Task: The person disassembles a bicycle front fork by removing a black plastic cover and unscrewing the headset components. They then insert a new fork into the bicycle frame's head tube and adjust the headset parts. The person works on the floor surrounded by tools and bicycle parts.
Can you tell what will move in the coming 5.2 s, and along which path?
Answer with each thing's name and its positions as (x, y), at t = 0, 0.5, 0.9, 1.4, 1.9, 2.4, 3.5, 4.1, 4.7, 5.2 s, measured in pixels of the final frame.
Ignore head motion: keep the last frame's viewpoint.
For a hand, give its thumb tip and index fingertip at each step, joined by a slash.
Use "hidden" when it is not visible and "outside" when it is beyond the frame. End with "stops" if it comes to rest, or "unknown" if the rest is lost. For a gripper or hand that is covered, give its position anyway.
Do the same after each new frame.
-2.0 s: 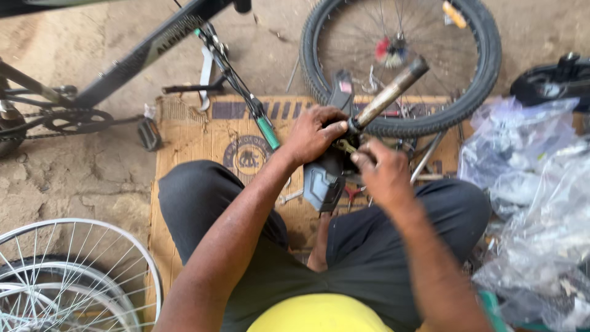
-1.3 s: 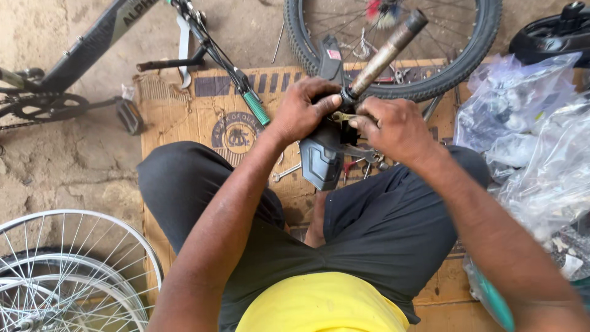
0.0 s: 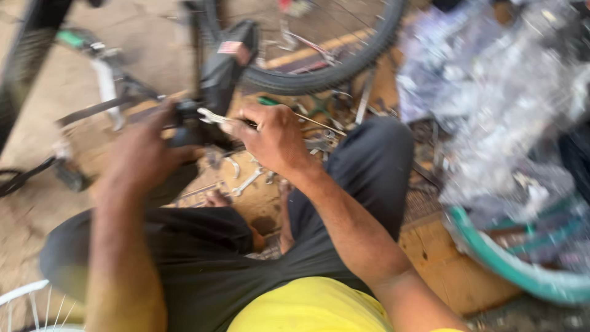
black bicycle fork with steel steerer tube: (189, 113) (196, 93) (198, 106) (209, 110) (226, 105) (223, 104) (223, 103) (226, 103) (212, 113) (201, 105)
black plastic mudguard: (210, 97) (224, 82) (227, 85) (227, 109) (233, 113) (226, 112) (222, 113) (226, 113) (206, 126) (191, 116)
small open-end wrench: (219, 120) (314, 59) (361, 75) (415, 94) (465, 111) hidden (269, 105) (282, 100) (275, 65) (273, 60)
long silver ring spanner: hidden hidden hidden (441, 132) (450, 51) (177, 43) (187, 77) (197, 93) (148, 107) (195, 111)
left hand: (204, 153)/(174, 101) (204, 129)/(170, 80) (204, 138)/(186, 98) (193, 127)/(193, 84) (206, 107)/(204, 90) (202, 99)/(191, 94) (201, 97)/(191, 94) (220, 102)/(209, 84) (155, 88)/(164, 85) (193, 137)/(174, 108)
right hand: (231, 127)/(237, 124) (305, 78)/(298, 78) (417, 118)/(417, 115) (437, 138)/(439, 136) (447, 107)/(447, 106) (231, 99)/(224, 91) (247, 113)/(241, 107) (266, 98)/(260, 89) (239, 75)/(249, 45) (234, 70)/(245, 35)

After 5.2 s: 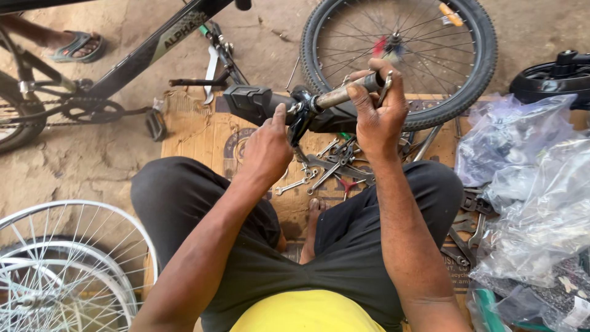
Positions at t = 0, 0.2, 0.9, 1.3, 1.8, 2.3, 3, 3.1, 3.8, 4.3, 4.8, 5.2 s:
black bicycle fork with steel steerer tube: (311, 105) (306, 110) (301, 112) (298, 110) (300, 113) (301, 108) (307, 113) (308, 114) (315, 119) (307, 119) (310, 119) (305, 121)
black plastic mudguard: (300, 111) (294, 116) (293, 118) (293, 117) (298, 121) (305, 116) (308, 119) (308, 120) (311, 125) (305, 122) (305, 124) (307, 127)
small open-end wrench: (384, 89) (374, 94) (362, 95) (353, 96) (347, 101) (318, 143) (318, 136) (318, 136) (322, 139) (311, 144) (299, 149) (300, 145)
long silver ring spanner: (291, 111) (286, 113) hidden hidden (258, 169) hidden hidden hidden hidden hidden hidden hidden
left hand: (281, 130)/(276, 102) (279, 132)/(274, 107) (276, 130)/(280, 114) (276, 127)/(276, 114) (274, 130)/(277, 128) (282, 116)/(284, 102) (287, 118)/(291, 102) (288, 118)/(291, 102) (294, 124)/(300, 106) (285, 118)/(299, 101) (303, 124)/(295, 105) (297, 126)/(293, 108)
right hand: (350, 88)/(370, 65) (339, 90)/(357, 69) (332, 92)/(349, 73) (323, 92)/(340, 75) (321, 99)/(341, 74) (322, 145)/(321, 136) (314, 140)/(316, 136) (320, 141)/(318, 135) (319, 141)/(318, 139) (305, 143)/(314, 121) (308, 137)/(309, 126) (304, 133)/(303, 122)

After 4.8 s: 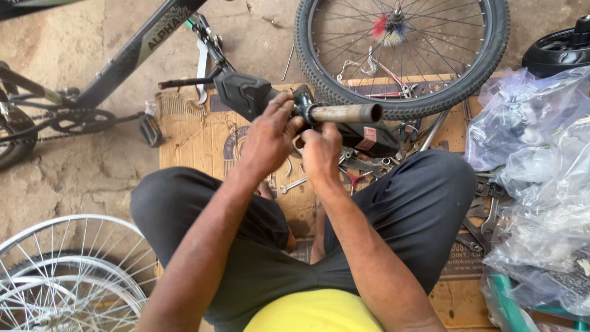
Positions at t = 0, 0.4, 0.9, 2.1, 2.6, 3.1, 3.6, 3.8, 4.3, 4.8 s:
black bicycle fork with steel steerer tube: (307, 113) (302, 115) (295, 106) (288, 104) (280, 101) (278, 97) (279, 100) stops
black plastic mudguard: (302, 118) (305, 120) (298, 114) (294, 113) (284, 109) (283, 106) (281, 109) (281, 112) (284, 113) (289, 114)
small open-end wrench: (299, 144) (299, 140) (300, 135) (284, 165) (321, 100) (325, 70) hidden hidden hidden (296, 135)
left hand: (300, 119)/(291, 99) (295, 121)/(289, 102) (288, 113)/(281, 94) (284, 119)/(276, 87) (279, 115)/(266, 83) (279, 114)/(264, 84) (273, 118)/(265, 86) (273, 120)/(268, 88) (276, 119)/(272, 91) (270, 117)/(270, 93)
right hand: (307, 131)/(307, 119) (302, 127)/(301, 115) (297, 137)/(299, 129) (293, 170)/(294, 166) (322, 96)/(326, 85) (319, 70)/(314, 58) (303, 95)/(311, 90) (305, 97)/(314, 90) (299, 109)/(305, 106) (288, 148)/(288, 145)

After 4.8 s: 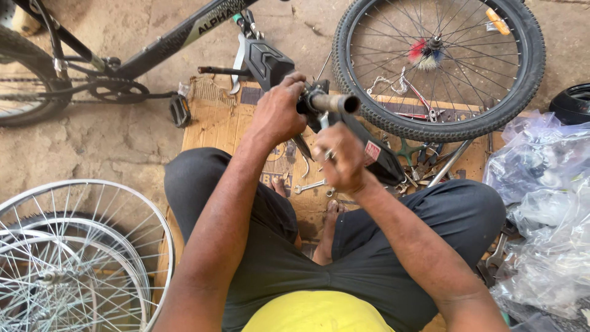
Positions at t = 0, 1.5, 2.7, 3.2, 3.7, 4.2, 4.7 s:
black bicycle fork with steel steerer tube: (312, 101) (334, 103) (330, 104) stops
small open-end wrench: (326, 134) (346, 117) hidden hidden hidden hidden hidden
left hand: (299, 113)/(303, 89) (330, 116)/(315, 88) stops
right hand: (316, 145)/(317, 142) (328, 114)/(337, 106) (347, 119)/(361, 81) (348, 124)/(351, 92) (350, 126)/(351, 94) (343, 132)/(338, 105) (337, 131)/(334, 114)

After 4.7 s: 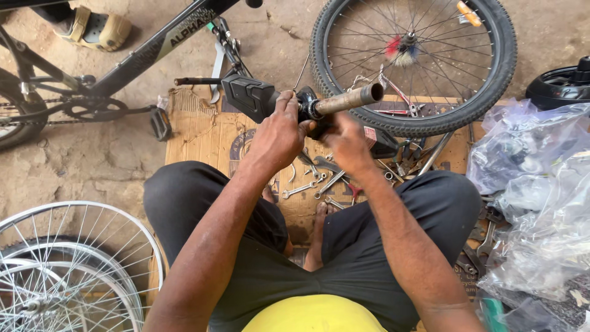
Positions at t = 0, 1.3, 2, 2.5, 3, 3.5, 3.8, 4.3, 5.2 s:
black bicycle fork with steel steerer tube: (312, 108) (316, 113) (324, 113) (334, 108) (330, 110) (325, 111) (339, 111) (338, 112) (345, 106)
black plastic mudguard: (306, 115) (299, 115) (303, 113) (307, 105) (303, 105) (296, 107) (303, 103) (302, 112) (321, 118)
left hand: (311, 123)/(291, 100) (314, 127)/(292, 99) (323, 129)/(301, 99) (330, 125)/(325, 92) (316, 107)/(316, 102) (309, 107)/(307, 103) (319, 118)/(325, 100) (317, 121)/(319, 95) (319, 115)/(312, 107)
right hand: (323, 135)/(319, 118) (322, 120)/(321, 112) (332, 115)/(329, 114) (341, 114)/(343, 105) (331, 118)/(328, 123) (327, 120)/(320, 117) (342, 122)/(338, 117) (325, 137)/(330, 118) (325, 130)/(330, 119)

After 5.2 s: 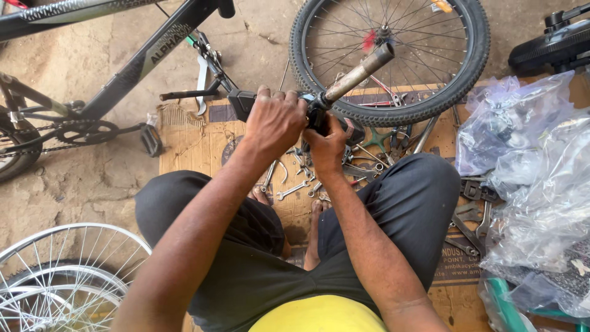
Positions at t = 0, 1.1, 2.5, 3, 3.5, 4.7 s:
black bicycle fork with steel steerer tube: (322, 103) (305, 105) (332, 101) (346, 102) (370, 95) (384, 144)
black plastic mudguard: (300, 118) (289, 122) (300, 133) (306, 142) (314, 135) (308, 158)
thin metal bolt: hidden hidden (285, 123) (283, 146) (283, 146) (316, 129)
left hand: (297, 115)/(290, 108) (278, 122)/(270, 119) (277, 127)/(277, 132) (280, 145)/(281, 144) (279, 147)/(282, 145) (305, 128)/(303, 128)
right hand: (305, 129)/(309, 118) (297, 132)/(305, 111) (313, 123)/(323, 117) (329, 125)/(338, 120) (354, 113)/(357, 111) (325, 138)/(321, 130)

